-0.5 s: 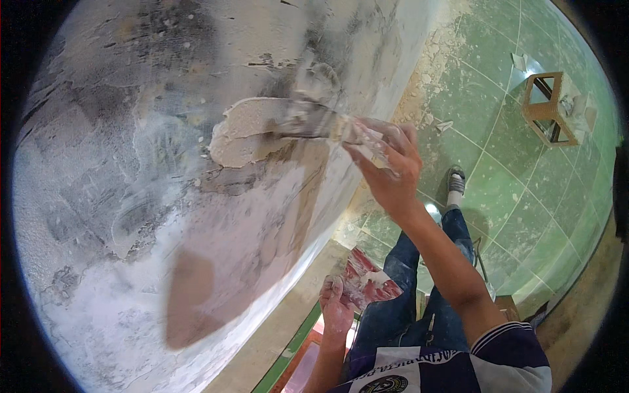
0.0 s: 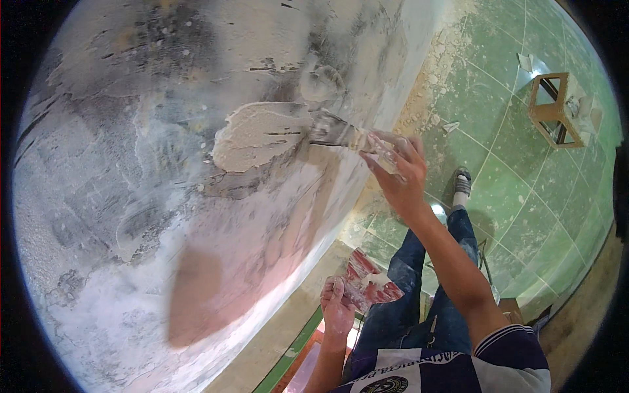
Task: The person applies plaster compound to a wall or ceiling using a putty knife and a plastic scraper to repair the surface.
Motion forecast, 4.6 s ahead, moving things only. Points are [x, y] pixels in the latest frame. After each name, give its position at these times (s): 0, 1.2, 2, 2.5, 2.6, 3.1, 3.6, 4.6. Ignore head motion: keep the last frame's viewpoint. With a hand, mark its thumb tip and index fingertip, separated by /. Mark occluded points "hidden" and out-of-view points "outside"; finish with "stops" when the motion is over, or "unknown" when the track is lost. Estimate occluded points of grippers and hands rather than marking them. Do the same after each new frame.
metal putty knife: [352, 138] [353, 142] [308, 115] [319, 111] [311, 110] [297, 129] [317, 155] [430, 253]
red plastic scraper: [367, 284] [366, 281] [366, 282] [365, 283] [367, 283] [361, 283] [360, 284] [395, 273]
left hand: [338, 282]/[342, 279] [339, 280]/[343, 277] [337, 281]/[342, 279] [335, 283]/[341, 281] [337, 282]/[343, 280] [331, 282]/[337, 280] [334, 283]/[336, 283] [351, 247]/[358, 235]
right hand: [365, 158]/[366, 138] [367, 159]/[367, 139] [347, 146]/[346, 119] [354, 141]/[354, 114] [351, 140]/[352, 113] [341, 158]/[341, 131] [345, 174]/[345, 151] [473, 275]/[468, 245]

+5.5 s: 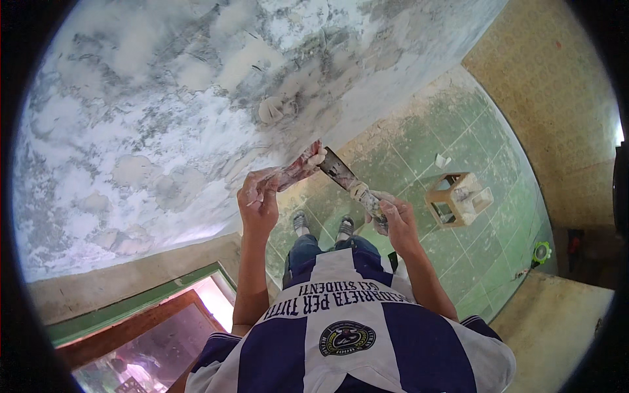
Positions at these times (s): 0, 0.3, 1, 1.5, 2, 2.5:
metal putty knife: [352, 185] [350, 178] [368, 171] [335, 187] [312, 148] [279, 133]
red plastic scraper: [297, 168] [286, 171] [277, 176] [283, 186] [261, 196] [265, 217]
left hand: [271, 178]/[269, 172] [260, 174]/[259, 170] [243, 182]/[247, 177] [264, 197]/[263, 198] [241, 207]/[242, 206] [249, 220]/[249, 221]
right hand: [381, 200]/[367, 195] [386, 197]/[371, 189] [389, 186]/[381, 171] [370, 195]/[355, 195] [320, 172]/[315, 161] [286, 147]/[290, 134]

